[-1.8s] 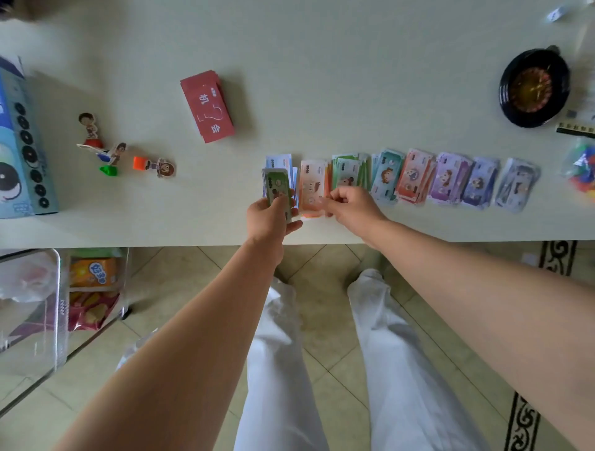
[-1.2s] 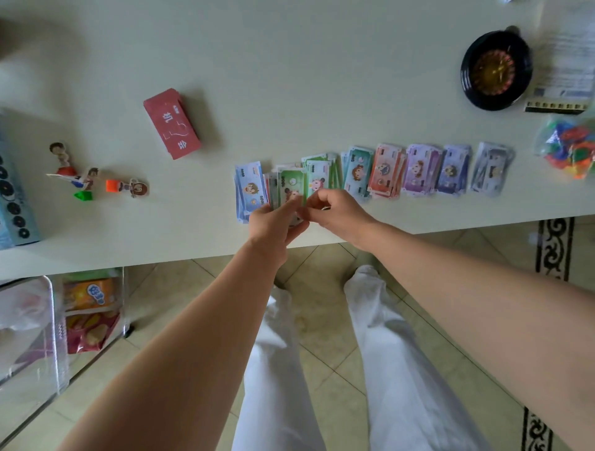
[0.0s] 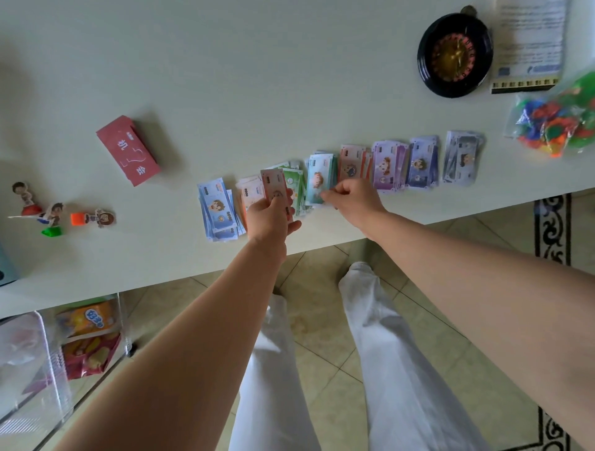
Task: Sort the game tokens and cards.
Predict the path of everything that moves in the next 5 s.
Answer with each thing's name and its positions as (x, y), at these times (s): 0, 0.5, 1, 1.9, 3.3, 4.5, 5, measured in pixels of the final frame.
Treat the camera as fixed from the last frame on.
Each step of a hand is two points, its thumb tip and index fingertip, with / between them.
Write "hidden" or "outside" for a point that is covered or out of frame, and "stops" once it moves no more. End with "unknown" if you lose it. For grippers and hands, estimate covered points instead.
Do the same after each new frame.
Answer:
bunch of play money notes: (274, 187) (314, 174) (329, 164) (386, 150) (466, 151) (461, 147) (461, 147)
red play money note: (274, 187) (321, 174) (351, 172) (348, 178) stops
purple play money note: hidden hidden (325, 168) (390, 167) (391, 159) stops
left hand: (280, 199)/(288, 192) (331, 181)/(326, 186) (338, 169)/(337, 174) (392, 159)/(393, 161) (464, 173)/(471, 161) (306, 138)/(317, 112) (138, 134)/(122, 109)
right hand: (321, 191)/(329, 203) (327, 192)/(330, 201) (357, 177)/(380, 195) (398, 173)/(410, 188) (474, 166)/(482, 171) (341, 136)/(344, 102) (257, 112)/(259, 94)

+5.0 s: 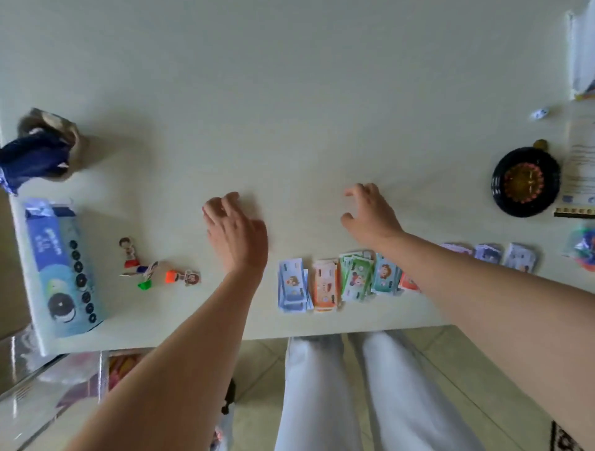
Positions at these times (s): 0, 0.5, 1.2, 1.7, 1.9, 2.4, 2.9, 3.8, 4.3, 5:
stack of red cards: (226, 225) (225, 224) (228, 229) (231, 228) (232, 242) (235, 280) (199, 310) (195, 336) (207, 332) (216, 335)
stack of white cards: hidden hidden hidden hidden hidden hidden (160, 319) (144, 341) (153, 339) (168, 340)
stack of yellow cards: hidden hidden (212, 216) (211, 220) (209, 231) (203, 288) (153, 324) (131, 342) (135, 344) (149, 345)
left hand: (246, 222)/(235, 198) (230, 231)/(207, 225) (235, 238)/(201, 215) (232, 236)/(222, 230) (227, 243)/(241, 237) (240, 288)/(241, 277) (192, 324)/(191, 315) (182, 349)/(173, 343) (180, 346)/(178, 337) (194, 355)/(186, 343)
right hand: (347, 212)/(348, 193) (240, 224)/(230, 192) (238, 222)/(224, 206) (234, 228)/(233, 204) (236, 240)/(234, 216) (237, 277)/(237, 265) (201, 308)/(201, 299) (199, 334)/(197, 321) (206, 332)/(206, 316) (208, 344)/(213, 328)

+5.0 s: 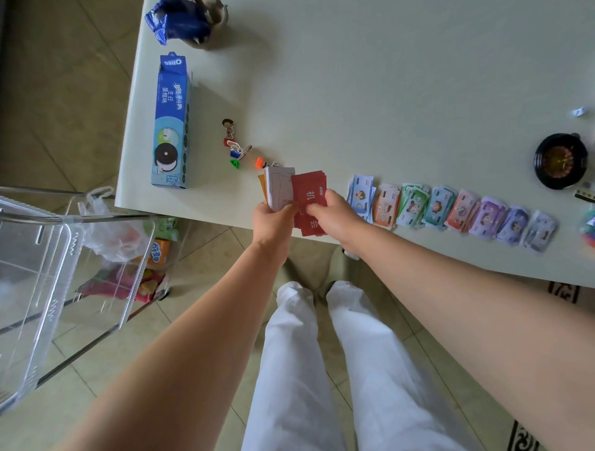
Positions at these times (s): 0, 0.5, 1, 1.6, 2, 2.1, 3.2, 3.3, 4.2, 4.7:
stack of red cards: (311, 202) (316, 201) (316, 191) (325, 195) (331, 188) (330, 188) (329, 180) stops
stack of white cards: (280, 187) (286, 187) (290, 178) (298, 182) (286, 187) (289, 189) (299, 191) (298, 193) (293, 205) (301, 201)
stack of yellow cards: (263, 187) (269, 186) (275, 172) (284, 179) (271, 182) (272, 184) (268, 181) (266, 184) (257, 195) (263, 195)
left hand: (297, 206)/(293, 194) (297, 209)/(299, 196) (306, 198)/(301, 187) (315, 204)/(309, 193) (294, 198)/(293, 191) (297, 199)/(294, 192) (286, 191)/(294, 186) (288, 196)/(292, 191) (286, 207)/(285, 202) (287, 206)/(287, 202)
right hand: (305, 205)/(306, 198) (318, 205)/(314, 201) (302, 235)/(321, 156) (330, 190)/(327, 180) (340, 181)/(337, 179) (341, 180)/(338, 179) (299, 185)/(299, 180) (298, 187)/(297, 182) (293, 200)/(289, 194) (302, 195)/(301, 192)

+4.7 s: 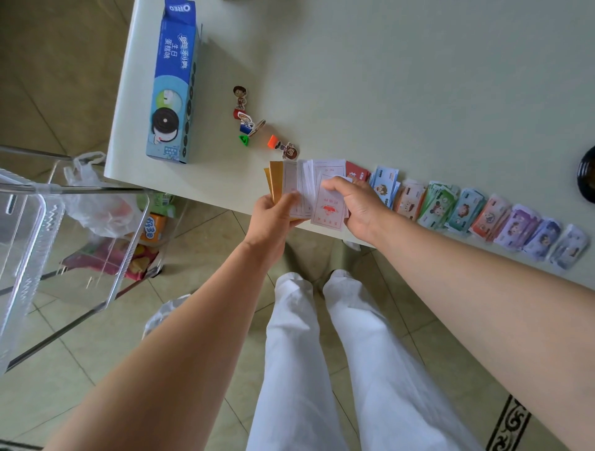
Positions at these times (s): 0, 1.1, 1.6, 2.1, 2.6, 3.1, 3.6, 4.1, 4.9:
stack of white cards: (318, 192) (335, 186) (345, 178) (376, 179) (363, 175) (344, 187) (319, 205) (268, 175) (267, 175)
stack of yellow cards: (275, 180) (298, 176) (310, 186) (320, 178) (315, 179) stops
character token with orange base: (283, 147) (283, 147) (283, 147) (283, 147) (283, 147) (283, 147) (283, 147) (282, 146) (271, 124)
left hand: (301, 196)/(302, 191) (305, 179)/(316, 181) (314, 195)/(326, 199) (311, 187)/(314, 189) (327, 168)/(313, 162) (338, 201)/(340, 190) (324, 205)/(320, 203) (264, 187)/(262, 193) (246, 140)/(239, 97)
right hand: (320, 185)/(319, 181) (331, 179)/(328, 173) (343, 171)/(338, 165) (375, 172)/(372, 169) (362, 165)/(363, 159) (331, 157)/(345, 162) (313, 171)/(316, 185) (292, 150)/(298, 144) (266, 131)/(271, 122)

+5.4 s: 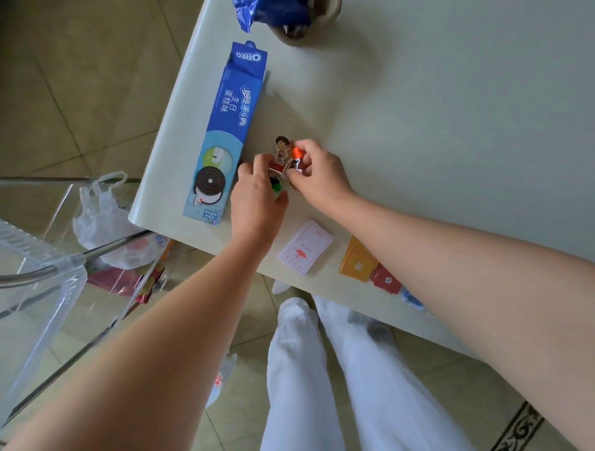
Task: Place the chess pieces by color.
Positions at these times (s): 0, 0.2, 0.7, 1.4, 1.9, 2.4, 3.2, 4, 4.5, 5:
character token with orange base: (297, 160) (300, 165) (300, 172) stops
left hand: (282, 189)/(269, 159) (282, 196)/(264, 168) (324, 217)/(334, 193) (541, 287)/(560, 259) (570, 292)/(564, 257) outside outside outside outside outside
right hand: (289, 170)/(290, 147) (294, 170)/(295, 145) (364, 206)/(352, 199) (570, 288)/(570, 275) outside outside outside outside outside outside

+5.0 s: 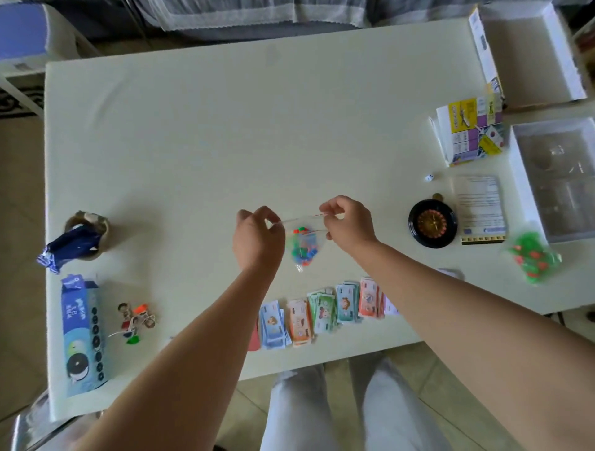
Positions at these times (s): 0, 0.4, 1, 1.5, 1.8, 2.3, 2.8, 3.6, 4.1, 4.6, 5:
clear zip bag: (303, 240) (299, 224) (294, 224) (306, 227) (306, 227) (313, 226) (332, 221) (351, 239) (355, 227) (384, 228) (487, 184)
small multicolored game pieces: (303, 246) (298, 231) (310, 252) (319, 250) (315, 244) (296, 227) stops
left hand: (272, 224)/(279, 218) (307, 257)/(276, 202) (285, 215)/(286, 221) (315, 230)/(322, 240) (315, 231)/(323, 238) (323, 231)/(328, 236) (330, 223)/(345, 225) (362, 247)/(362, 249) (355, 242)/(360, 244) (376, 227)/(381, 227) (438, 210)/(439, 212)
right hand: (328, 219)/(319, 214) (321, 213)/(305, 214) (300, 236)/(300, 226) (313, 221)/(325, 237) (313, 221)/(329, 238) (318, 219)/(342, 224) (331, 195)/(356, 203) (359, 226)/(363, 235) (361, 218)/(365, 207) (408, 233)/(405, 237) (488, 199)/(485, 202)

